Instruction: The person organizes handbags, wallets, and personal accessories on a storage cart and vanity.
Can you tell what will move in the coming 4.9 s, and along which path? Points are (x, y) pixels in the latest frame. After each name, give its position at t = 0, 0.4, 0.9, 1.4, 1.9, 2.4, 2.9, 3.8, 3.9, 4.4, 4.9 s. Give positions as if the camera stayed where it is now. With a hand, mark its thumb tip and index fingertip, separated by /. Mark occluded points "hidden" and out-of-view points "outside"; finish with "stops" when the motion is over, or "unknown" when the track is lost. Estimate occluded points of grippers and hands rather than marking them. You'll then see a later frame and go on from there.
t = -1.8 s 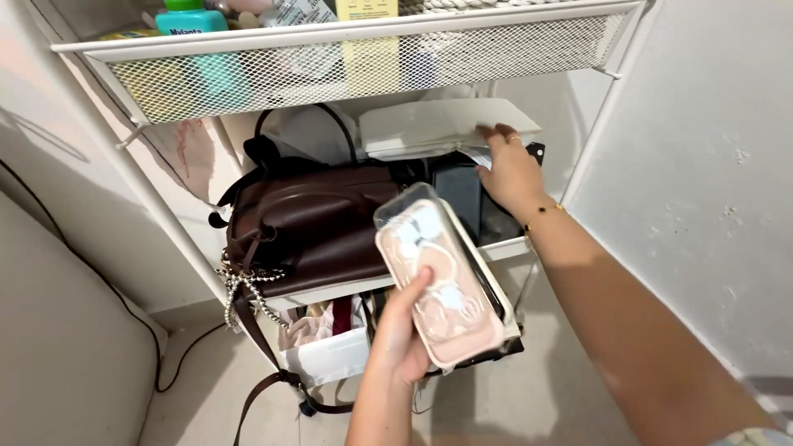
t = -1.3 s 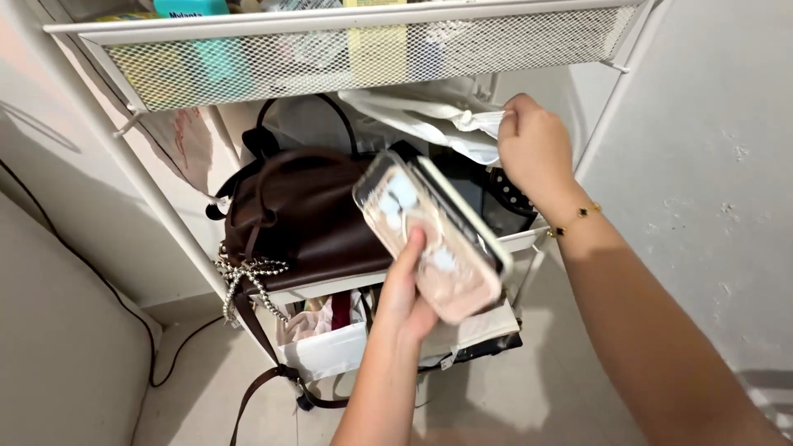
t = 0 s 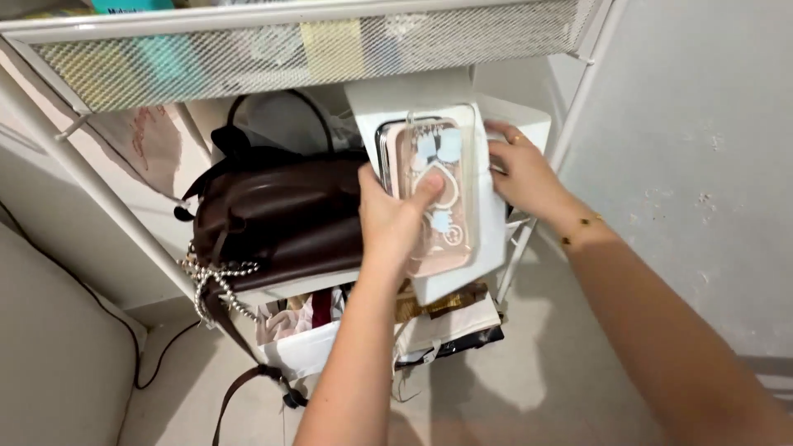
stack of phone cases: (430, 188) (398, 194) (383, 205) (374, 228) (450, 258) (484, 319) (486, 429) (472, 406) (472, 406) (460, 384) (460, 384)
white folded fabric organizer: (440, 192) (422, 191) (436, 204) (441, 213) (508, 267) (490, 332) (484, 432) (481, 434) (481, 434) (457, 390) (457, 390)
white folded fabric organizer: (518, 134) (468, 105) (506, 112) (460, 108) (496, 226) (482, 300) (490, 405) (482, 423) (482, 424) (466, 404) hidden
left hand: (434, 179)/(390, 162) (396, 180)/(371, 168) (384, 196)/(375, 176) (368, 217)/(382, 201) (448, 248)/(433, 215) (486, 312)/(443, 274) (486, 426)/(459, 370) (468, 400)/(434, 370) (471, 401)/(441, 359) (478, 305)/(477, 308) (436, 202)/(420, 162)
right hand: (487, 168)/(476, 145) (484, 128)/(475, 111) (491, 164)/(479, 111) (469, 127)/(466, 110) (549, 257)/(523, 226) (505, 326)/(508, 301) (504, 439)/(499, 427) (492, 415)/(499, 388) (497, 419)/(501, 382) (489, 307)/(490, 303) (450, 175)/(457, 157)

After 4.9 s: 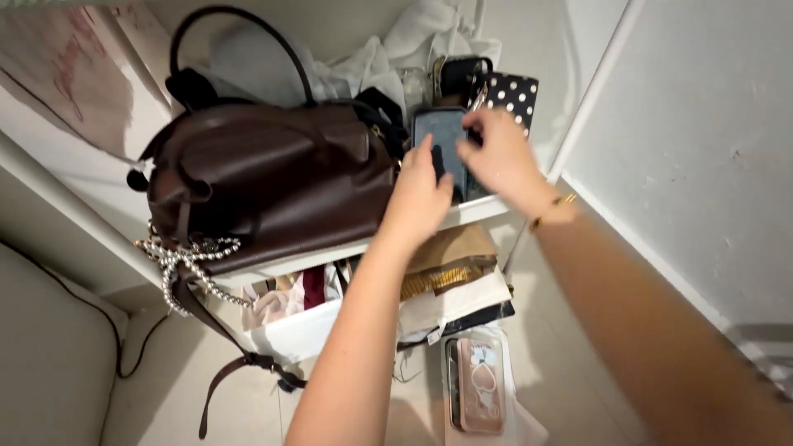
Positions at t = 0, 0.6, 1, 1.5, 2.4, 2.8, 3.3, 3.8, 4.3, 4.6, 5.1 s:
dark blue-gray phone case: (440, 146) (430, 138) (411, 118) (408, 125) (404, 117) (460, 199) (414, 115) (463, 210) (431, 151) (411, 114) (412, 109)
translucent black-edged washbag: (477, 183) (476, 163) (467, 151) (463, 128) (437, 122) (442, 106) (451, 119) (464, 125) (473, 129) (476, 126) (445, 133)
black polka-dot wallet: (511, 102) (511, 102) (511, 102) (511, 102) (511, 110) (551, 108) (504, 123) (518, 118) (576, 121) (582, 122) (500, 125)
left hand: (448, 170)/(428, 123) (464, 188)/(428, 102) (429, 176)/(435, 105) (441, 155)/(418, 111) (431, 138)/(430, 120) (417, 125)/(435, 111) (441, 132)/(443, 121) (430, 129)/(453, 119) (436, 135)/(460, 149) (426, 129)/(449, 147) (425, 128)/(450, 127)
right hand: (462, 138)/(470, 116) (470, 179)/(465, 141) (493, 146)/(492, 131) (501, 132)/(497, 127) (513, 127)/(550, 102) (545, 116)/(519, 111) (531, 102)/(492, 114) (537, 100)/(500, 115) (542, 132)/(517, 127) (547, 132)/(519, 136) (525, 92)/(508, 114)

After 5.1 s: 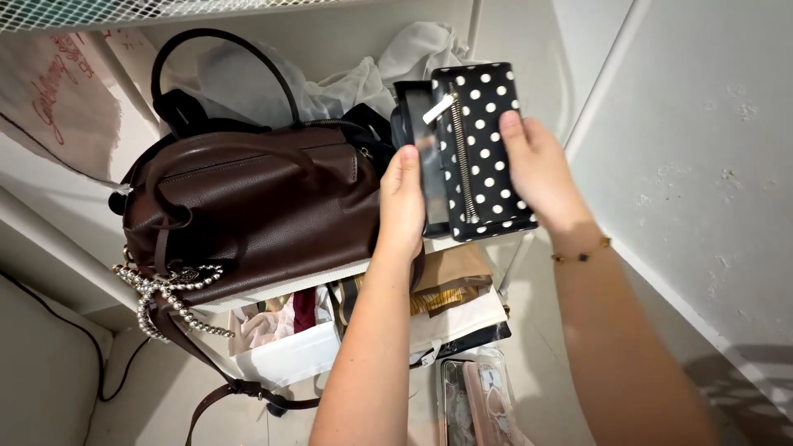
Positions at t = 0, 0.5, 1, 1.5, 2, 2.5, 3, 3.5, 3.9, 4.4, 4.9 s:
dark blue-gray phone case: (401, 130) (427, 179) (452, 228) (455, 232) hidden hidden hidden hidden (438, 173) (430, 168) (423, 162)
translucent black-edged washbag: (434, 155) (406, 145) (405, 145) (423, 143) (426, 143) (464, 156) (460, 138) (470, 163) (446, 173) (475, 180) (441, 162)
black polka-dot wallet: (483, 151) (457, 136) (455, 134) (474, 145) (476, 145) (467, 215) (474, 199) (466, 203) (481, 176) (458, 163) (461, 162)
left hand: (414, 149)/(439, 147) (460, 170)/(444, 145) (434, 150)/(436, 141) (438, 153)/(447, 149) (445, 157)/(452, 150) (423, 146)/(448, 175) (422, 143)/(442, 172) (428, 148)/(445, 174) (469, 169)/(470, 173) (443, 150)/(454, 171) (436, 146)/(456, 165)
right hand: (512, 115)/(497, 136) (476, 147)/(495, 112) (455, 214)/(473, 94) (460, 148)/(457, 90) (468, 102)/(465, 85) (441, 193)/(450, 188) (495, 288)/(498, 286) (463, 257)/(452, 237) (468, 184)/(470, 183) (447, 196)/(452, 196) (451, 238)/(464, 184)

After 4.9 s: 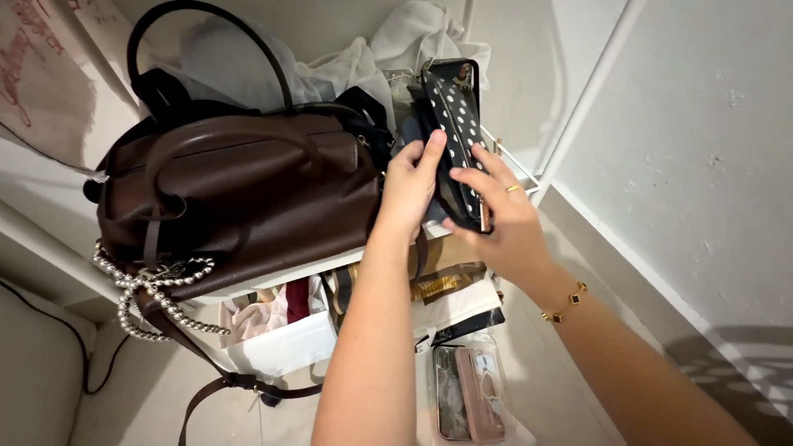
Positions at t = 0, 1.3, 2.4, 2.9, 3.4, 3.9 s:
dark blue-gray phone case: (418, 149) (405, 118) (473, 65) (503, 81) (503, 84) (432, 100)
translucent black-edged washbag: (436, 149) (412, 125) (489, 73) (534, 83) (544, 85) (441, 104)
black polka-dot wallet: (458, 149) (456, 136) (523, 82) (558, 88) (563, 93) (474, 113)
small brown leather wallet: (449, 107) (449, 107) (449, 107) (446, 149) (442, 125) (413, 108)
left hand: (432, 132)/(452, 152) (437, 147)/(430, 135) (403, 140)/(413, 147) (436, 160)/(412, 158) (447, 136)/(420, 133) (416, 113)/(407, 112)
right hand: (447, 226)/(461, 171) (464, 163)/(481, 145) (530, 96)/(501, 94) (587, 95)/(523, 96) (585, 100)/(519, 113) (494, 104)/(473, 118)

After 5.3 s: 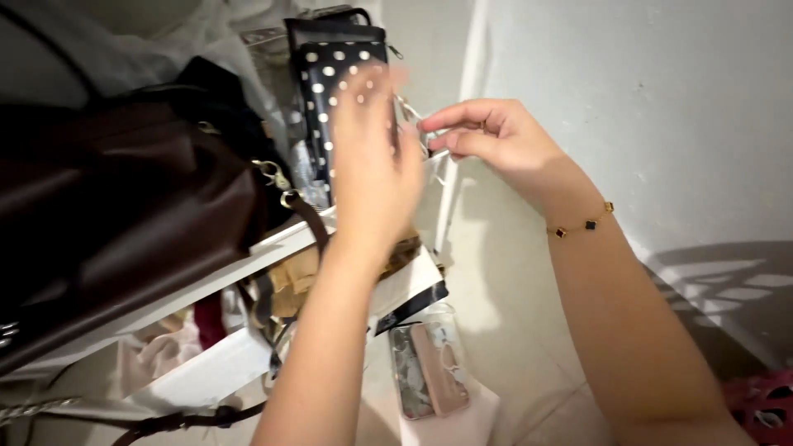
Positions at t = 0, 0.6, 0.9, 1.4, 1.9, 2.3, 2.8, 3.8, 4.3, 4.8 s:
small translucent gray case: hidden hidden hidden hidden (464, 240) (469, 209) (373, 155) (362, 174) stops
dark brown leather handbag: hidden hidden hidden hidden hidden hidden hidden (54, 270) (48, 322) (127, 251)
left hand: (403, 132)/(393, 76) (506, 258)/(502, 236) (484, 272)/(455, 251) (452, 265)/(426, 261) (485, 261)/(454, 266) (483, 210)/(472, 201) (370, 186)/(332, 125) (173, 315)/(127, 203) (126, 309)/(112, 290) (150, 255)/(147, 222)
right hand: (443, 142)/(423, 121) (480, 189)/(472, 182) (467, 230)/(460, 224) (420, 247)/(418, 230) (476, 251)/(483, 245) (486, 195)/(479, 186) (390, 161)/(395, 121) (245, 254)/(209, 240) (203, 332)/(170, 312) (194, 126)/(175, 93)

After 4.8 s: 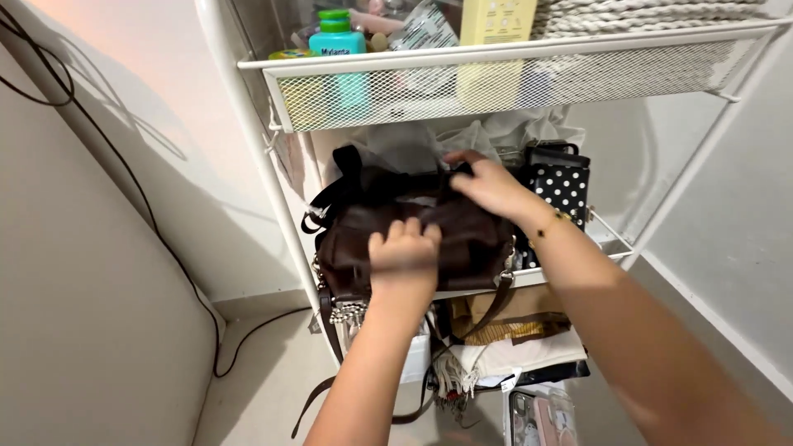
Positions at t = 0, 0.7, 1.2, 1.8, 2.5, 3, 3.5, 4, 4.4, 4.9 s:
dark brown leather handbag: (415, 245) (423, 257) (421, 246) (406, 228) (419, 236) stops
pink and brown headbands: (428, 198) (445, 173) (462, 155) (599, 281) (406, 371) (400, 328) (393, 316) (387, 320) (386, 309) (383, 317)
left hand: (425, 251)/(428, 233) (435, 254)/(437, 251) (422, 233)/(422, 225) (435, 220)/(432, 207) (380, 374)/(361, 357) (375, 314)/(370, 303) (391, 312)/(369, 295) (417, 337)/(385, 312) (425, 332)/(394, 289) (401, 360)/(397, 338)
right hand: (455, 188)/(445, 167) (454, 186)/(460, 150) (496, 155)/(487, 132) (607, 236)/(601, 204) (447, 329)/(446, 309) (417, 328)/(429, 304) (394, 309)/(400, 302) (409, 312)/(422, 285) (400, 319)/(411, 309) (395, 342)/(414, 294)

